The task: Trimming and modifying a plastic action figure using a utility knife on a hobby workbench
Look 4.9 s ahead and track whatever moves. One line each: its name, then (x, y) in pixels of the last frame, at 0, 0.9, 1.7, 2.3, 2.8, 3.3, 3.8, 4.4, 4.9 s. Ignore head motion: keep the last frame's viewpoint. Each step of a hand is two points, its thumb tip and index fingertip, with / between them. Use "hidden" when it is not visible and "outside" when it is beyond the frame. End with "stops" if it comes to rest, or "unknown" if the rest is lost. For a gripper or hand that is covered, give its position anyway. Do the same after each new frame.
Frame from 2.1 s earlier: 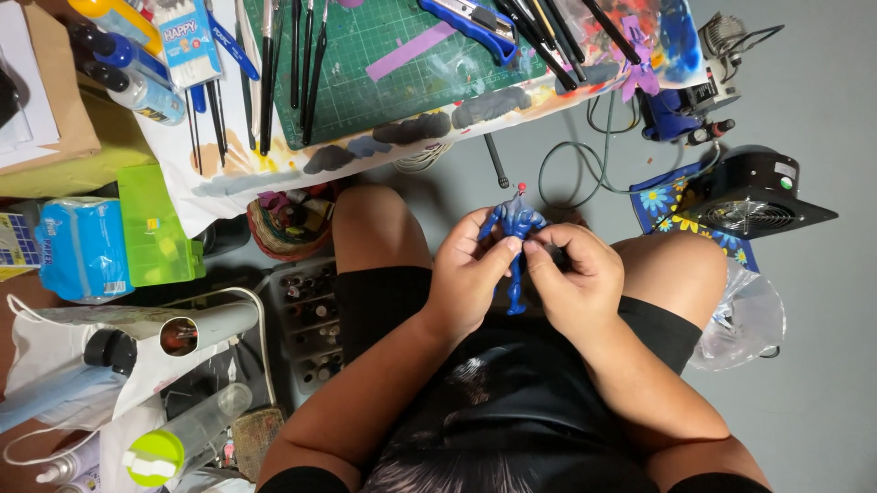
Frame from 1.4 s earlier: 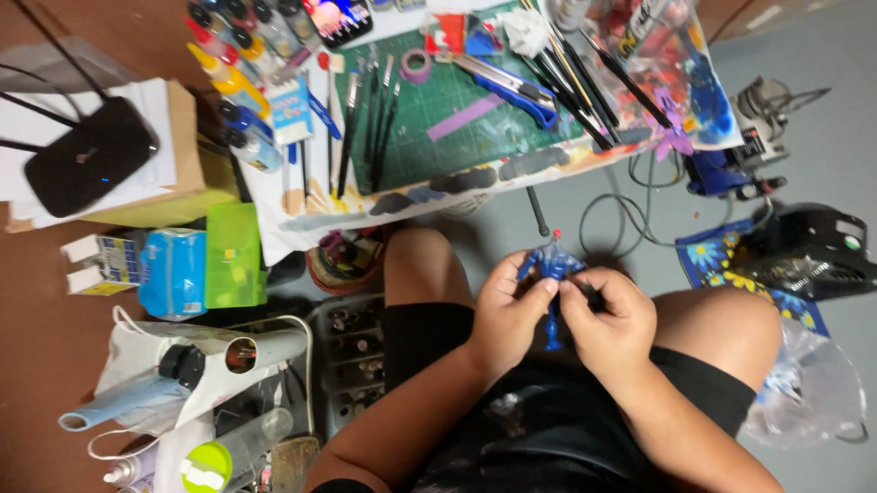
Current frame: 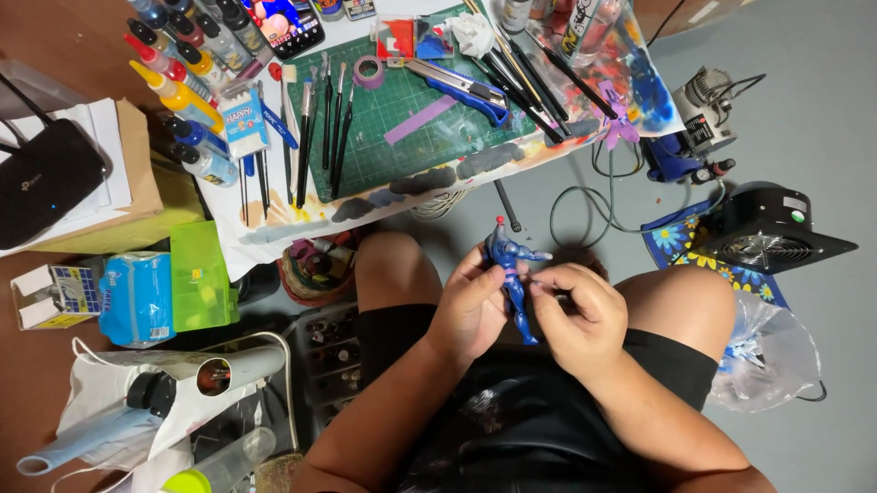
right hand: (534, 281)/(535, 279) (532, 264)/(531, 268) (531, 264)/(531, 267) (531, 265)/(531, 267) (534, 268)/(536, 272) (538, 278)/(540, 278) (533, 280)/(534, 278) (525, 282)/(529, 279) (527, 290)/(530, 287)

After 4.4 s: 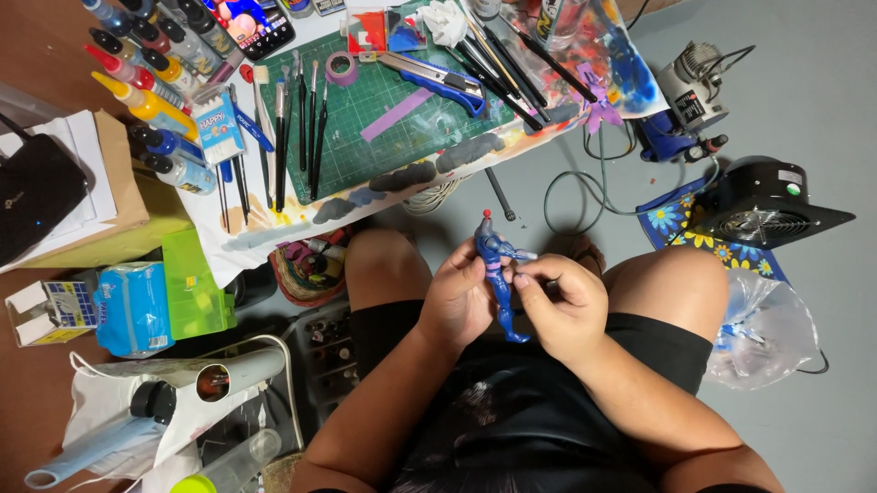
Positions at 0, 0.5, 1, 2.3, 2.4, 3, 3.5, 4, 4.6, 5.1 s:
blue action figure: (495, 268) (488, 269) (483, 272) (424, 256) (429, 256) (449, 253) (470, 252) (473, 247) (450, 252) (476, 276)
black tweezers: hidden hidden hidden (496, 268) (476, 272) (489, 264) (508, 249) (510, 246) (563, 219) (461, 167)
left hand: (485, 260)/(496, 244) (478, 262)/(495, 236) (470, 266)/(490, 239) (416, 254)/(412, 236) (425, 258)/(415, 235) (450, 262)/(433, 234) (464, 263)/(446, 234) (473, 259)/(457, 231) (446, 255)/(436, 234) (469, 273)/(473, 256)
right hand: (509, 274)/(513, 271) (510, 283)/(512, 280) (509, 287)/(508, 285) (472, 265)/(467, 257) (456, 272)/(448, 257) (460, 267)/(457, 245) (476, 252)/(478, 250) (478, 244)/(478, 244) (573, 198)/(545, 209) (491, 126)/(459, 137)

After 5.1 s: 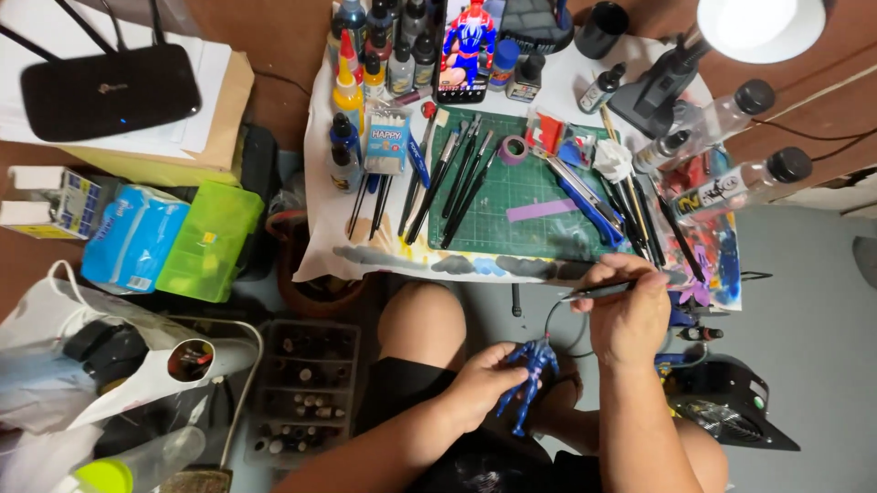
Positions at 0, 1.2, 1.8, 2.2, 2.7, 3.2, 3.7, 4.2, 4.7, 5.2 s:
blue action figure: (532, 377) (536, 369) (538, 369) (536, 367) (537, 366) (537, 366) (533, 364) (531, 356) stops
black tweezers: (603, 289) (545, 258) (547, 258) (548, 258) (546, 256) (548, 258) (565, 233) (526, 187) (500, 195) (515, 180)
left hand: (527, 372)/(534, 356) (529, 376)/(526, 356) (528, 375)/(527, 355) (528, 375)/(529, 356) (528, 374)/(529, 356) (527, 375)/(531, 357) (526, 370)/(528, 353) (523, 361)/(519, 341) stops
right hand: (662, 276)/(606, 262) (541, 256)/(538, 247) (544, 254)/(541, 247) (549, 256)/(546, 246) (544, 255)/(542, 246) (548, 256)/(543, 247) (557, 249)/(551, 234) (528, 204)/(511, 205) (504, 216)/(494, 212) (506, 207)/(506, 197)

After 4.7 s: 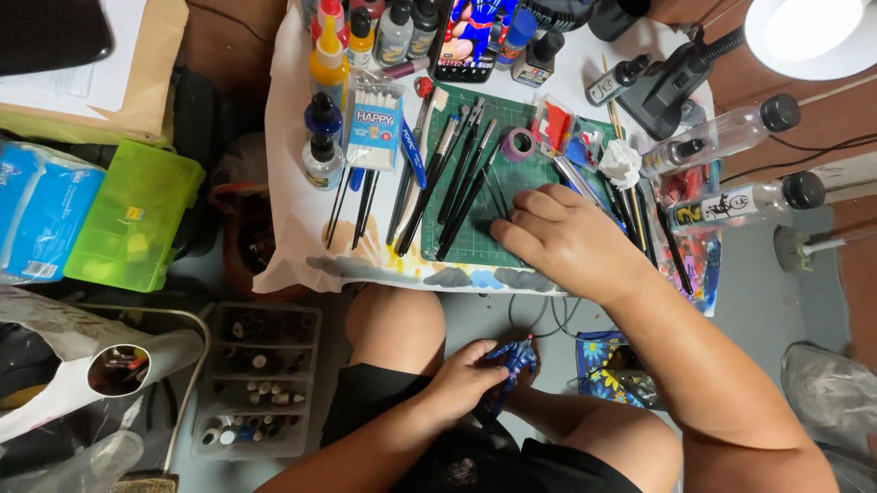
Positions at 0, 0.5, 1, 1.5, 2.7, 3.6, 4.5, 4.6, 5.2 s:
blue action figure: (513, 364) (511, 362) (508, 362) (511, 361) (510, 369) (510, 370) (496, 247) (500, 247) (508, 256)
blue utility knife: (574, 175) (574, 175) (574, 175) (574, 175) (574, 175) (631, 238) (618, 274) (618, 274) (603, 275)
black tweezers: (499, 197) (517, 181) (502, 193) (491, 193) (537, 181) stops
left hand: (507, 369)/(502, 344) (506, 368)/(502, 343) (505, 366)/(504, 344) (505, 366)/(506, 343) (507, 368)/(512, 355) (506, 368)/(507, 346) (490, 236)/(500, 214) (496, 239)/(503, 216) (509, 252)/(512, 225)
right hand: (512, 232)/(500, 225) (514, 220)/(515, 210) (511, 231)/(501, 218) (508, 224)/(496, 220) (645, 247)/(652, 231) (616, 264)/(629, 235) (582, 288)/(586, 269) (581, 289)/(582, 269) (567, 286)/(574, 266)

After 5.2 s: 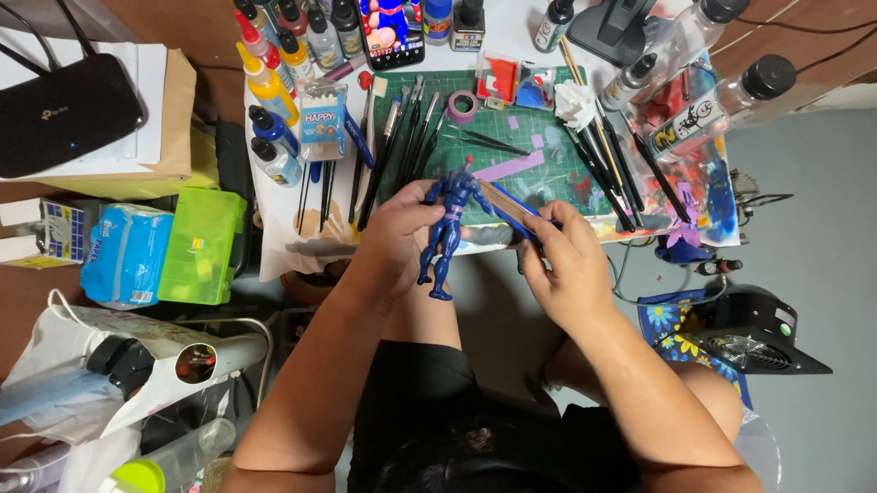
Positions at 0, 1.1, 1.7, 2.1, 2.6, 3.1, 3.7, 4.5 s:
blue action figure: (451, 216) (451, 216) (453, 220) (451, 219) (439, 214) (452, 215) (450, 213) (494, 274)
blue utility knife: (514, 212) (516, 216) (519, 217) (518, 215) (533, 200) (522, 214) (521, 205) (644, 284)
left hand: (446, 211)/(453, 187) (447, 209)/(454, 185) (449, 215)/(458, 189) (446, 212)/(455, 187) (431, 208)/(435, 178) (447, 208)/(454, 183) (447, 208)/(453, 183) (483, 276)/(494, 244)
right hand: (526, 237)/(523, 214) (525, 237)/(524, 216) (528, 236)/(526, 215) (528, 232)/(528, 214) (548, 221)/(551, 202) (530, 225)/(530, 212) (529, 217)/(531, 206) (657, 311)/(679, 279)

